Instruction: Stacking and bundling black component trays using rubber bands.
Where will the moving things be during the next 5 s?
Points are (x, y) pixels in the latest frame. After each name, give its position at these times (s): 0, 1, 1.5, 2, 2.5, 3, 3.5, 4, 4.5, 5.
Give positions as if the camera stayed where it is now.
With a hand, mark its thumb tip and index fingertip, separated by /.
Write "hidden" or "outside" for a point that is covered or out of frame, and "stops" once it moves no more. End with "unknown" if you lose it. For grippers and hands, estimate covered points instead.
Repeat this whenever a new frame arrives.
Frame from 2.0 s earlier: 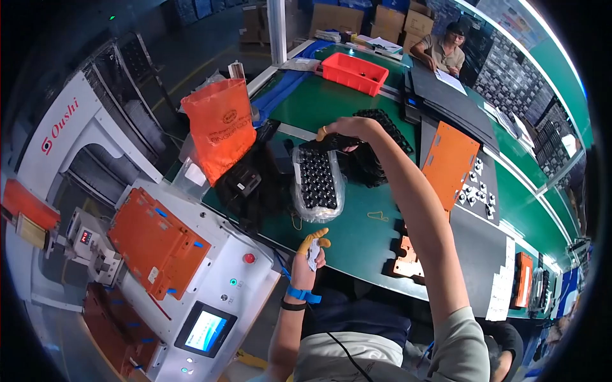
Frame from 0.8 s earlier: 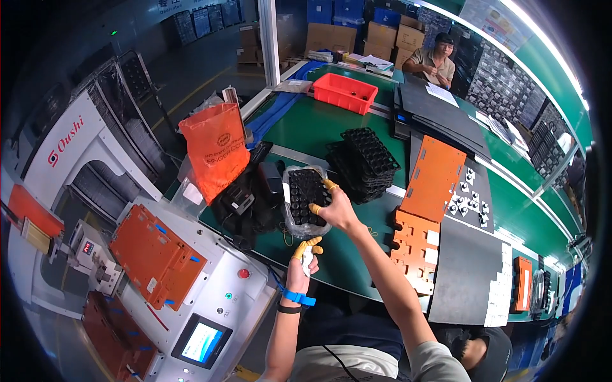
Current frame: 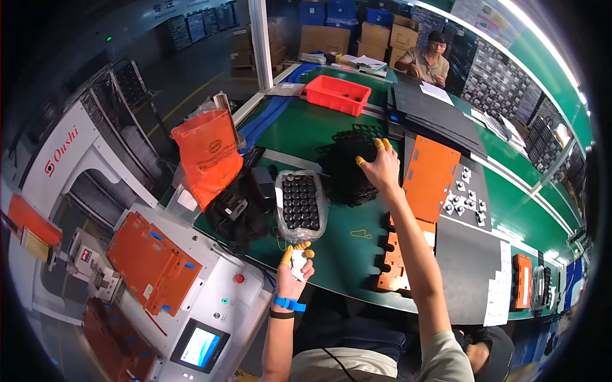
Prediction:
small white paper label: (298, 264) (294, 262) (297, 263) (311, 260) (325, 256) (339, 252) stops
small bunch of black trays: hidden (380, 164) (380, 164) (380, 164) (373, 168) (394, 162) (397, 159) (402, 159) (393, 157) (371, 105)
left hand: (289, 247)/(307, 243) (286, 249)/(305, 246) (288, 249)/(307, 246) (356, 260)/(352, 247) (356, 245)/(349, 220) (356, 243)/(351, 221) (355, 243)/(349, 224) (354, 232)/(348, 212) (348, 231)/(342, 211) (320, 185)/(318, 173)
right hand: (359, 159)/(377, 139) (304, 174)/(314, 172) (304, 173)/(312, 171) (367, 136)/(378, 137) (368, 157)/(379, 151) (386, 150)/(396, 148) (384, 151)/(394, 148) (393, 150)/(399, 149) (374, 142)/(381, 141) (350, 113)/(353, 102)

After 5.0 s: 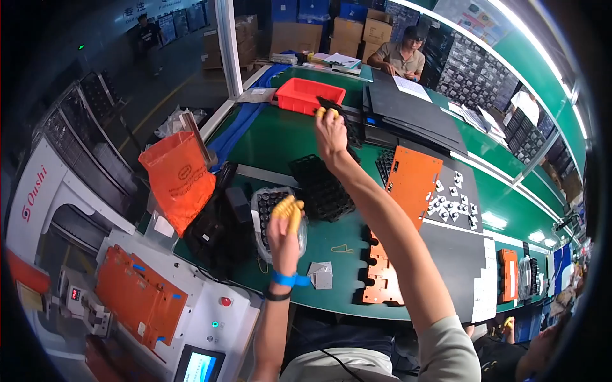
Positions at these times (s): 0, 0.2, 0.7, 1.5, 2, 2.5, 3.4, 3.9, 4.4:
small bunch of black trays: (343, 122) (285, 172) (329, 258) (357, 304) (369, 308) (376, 307) (369, 310) (344, 288) (320, 173)
left hand: (293, 211)/(290, 197) (260, 197)/(283, 183) (286, 260)/(297, 251) (308, 290)/(334, 274) (322, 281)/(355, 291) (322, 311)/(340, 322) (341, 312)/(352, 298) (339, 299)/(325, 286) (302, 182)/(280, 177)
right hand: (321, 124)/(323, 112) (290, 187)/(280, 154) (287, 282)/(288, 265) (356, 275)/(357, 254) (378, 293)/(371, 277) (391, 295)/(385, 281) (381, 310)/(383, 282) (351, 302)/(357, 274) (362, 206)/(363, 194)

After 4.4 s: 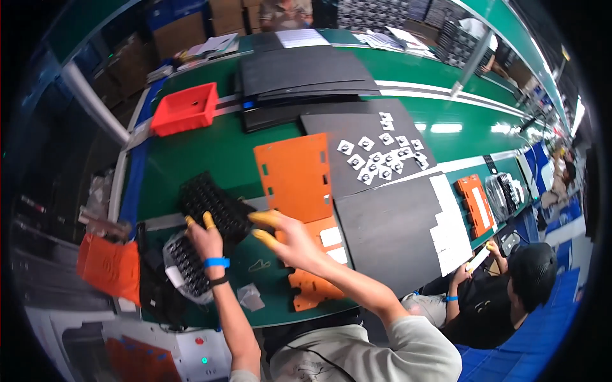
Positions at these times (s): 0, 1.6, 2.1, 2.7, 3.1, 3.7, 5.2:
small bunch of black trays: hidden (411, 150) (413, 138) (424, 143) (420, 139) (433, 137) (270, 322)
left hand: (202, 213)/(182, 216) (237, 259)/(215, 255) (236, 261)/(221, 261) (218, 268)/(199, 260) (211, 272)/(192, 260) (200, 272)/(180, 264) (269, 319)/(267, 310)
right hand: (259, 230)/(257, 213) (410, 136)/(414, 139) (411, 130)/(418, 134) (425, 136)/(426, 141) (424, 131)/(424, 135) (443, 137)/(439, 137) (293, 344)/(288, 305)

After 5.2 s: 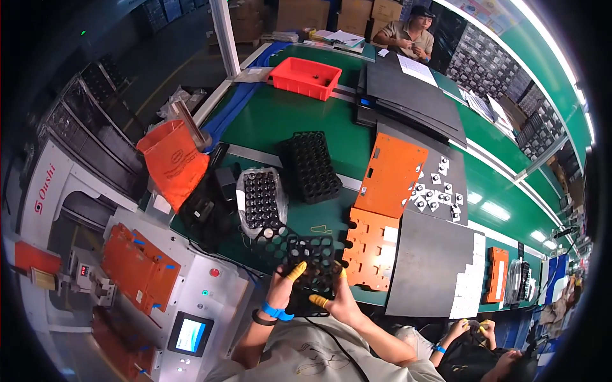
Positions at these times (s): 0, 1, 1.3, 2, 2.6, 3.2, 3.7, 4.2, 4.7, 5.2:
small bunch of black trays: (306, 267) (298, 284) (310, 254) (372, 252) (342, 246) (320, 242) stops
yellow rubber band: (321, 229) (321, 229) (322, 230) (324, 231) (289, 217) (302, 225) (315, 246) (322, 258) hidden hidden
left hand: (303, 268)/(304, 260) (302, 290)/(302, 279) (314, 253)/(309, 245) (317, 228)/(317, 222) (288, 222)/(287, 215) (294, 235)/(293, 221) (285, 241)/(294, 234) (340, 301)/(339, 249) (316, 245)/(312, 243) (311, 243)/(298, 220)
right hand: (310, 298)/(329, 260) (308, 291)/(308, 275) (318, 257)/(321, 243) (380, 253)/(384, 242) (347, 240)/(349, 233) (329, 233)/(333, 222) (344, 226)/(335, 238) (320, 271)/(307, 261) (327, 227)/(334, 219) (317, 223)/(336, 213)

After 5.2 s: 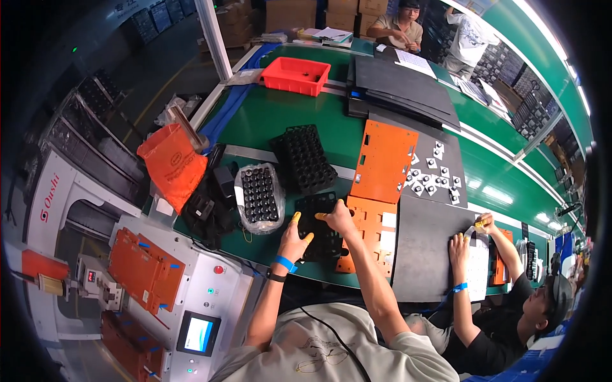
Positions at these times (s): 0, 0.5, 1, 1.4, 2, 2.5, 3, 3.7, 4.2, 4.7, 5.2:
large stack of black trays: (304, 159) (304, 159) (304, 159) (304, 159) (306, 158) (299, 159) (310, 162) (322, 164) (323, 185) (326, 196) (325, 202)
small bunch of black trays: (318, 226) (337, 229) (356, 222) (314, 148) hidden hidden hidden hidden hidden hidden hidden
left hand: (312, 233)/(298, 211) (306, 259)/(295, 232) (304, 237)/(301, 225) (302, 215)/(289, 198) (293, 151)/(273, 154) (289, 152)/(293, 153) (289, 155)/(301, 153) (303, 161)/(309, 155) (320, 197)/(302, 163) (324, 230)/(332, 203) (326, 232)/(332, 205)
right hand: (318, 213)/(336, 203) (343, 217)/(350, 210) (364, 211)/(367, 200) (323, 134)/(328, 127) (313, 134)/(319, 133) (308, 134)/(305, 143) (312, 143)/(305, 153) (326, 151)/(319, 157) (328, 193)/(334, 161) (331, 232)/(331, 189) (333, 238)/(335, 187)

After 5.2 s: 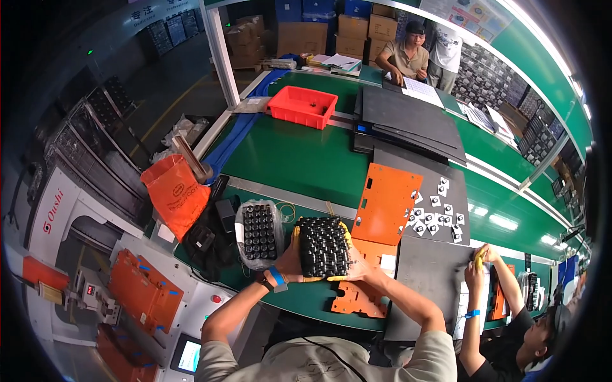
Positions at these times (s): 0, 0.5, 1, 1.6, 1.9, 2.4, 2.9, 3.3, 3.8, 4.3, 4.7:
left hand: (321, 275)/(330, 248) (316, 273)/(323, 232) (327, 276)/(334, 234) (325, 263)/(331, 226) (322, 273)/(329, 236) (320, 274)/(306, 207) (316, 271)/(309, 203) (318, 264)/(315, 207) (335, 266)/(335, 208) (337, 265)/(344, 211) (334, 252)/(342, 211)
right hand: (329, 280)/(333, 230) (329, 276)/(344, 218) (328, 280)/(339, 221) (327, 278)/(335, 227) (331, 277)/(341, 218) (327, 271)/(337, 218) (331, 280)/(341, 218) (325, 271)/(341, 217) (325, 271)/(338, 218) (330, 273)/(342, 217) (321, 255)/(325, 245)

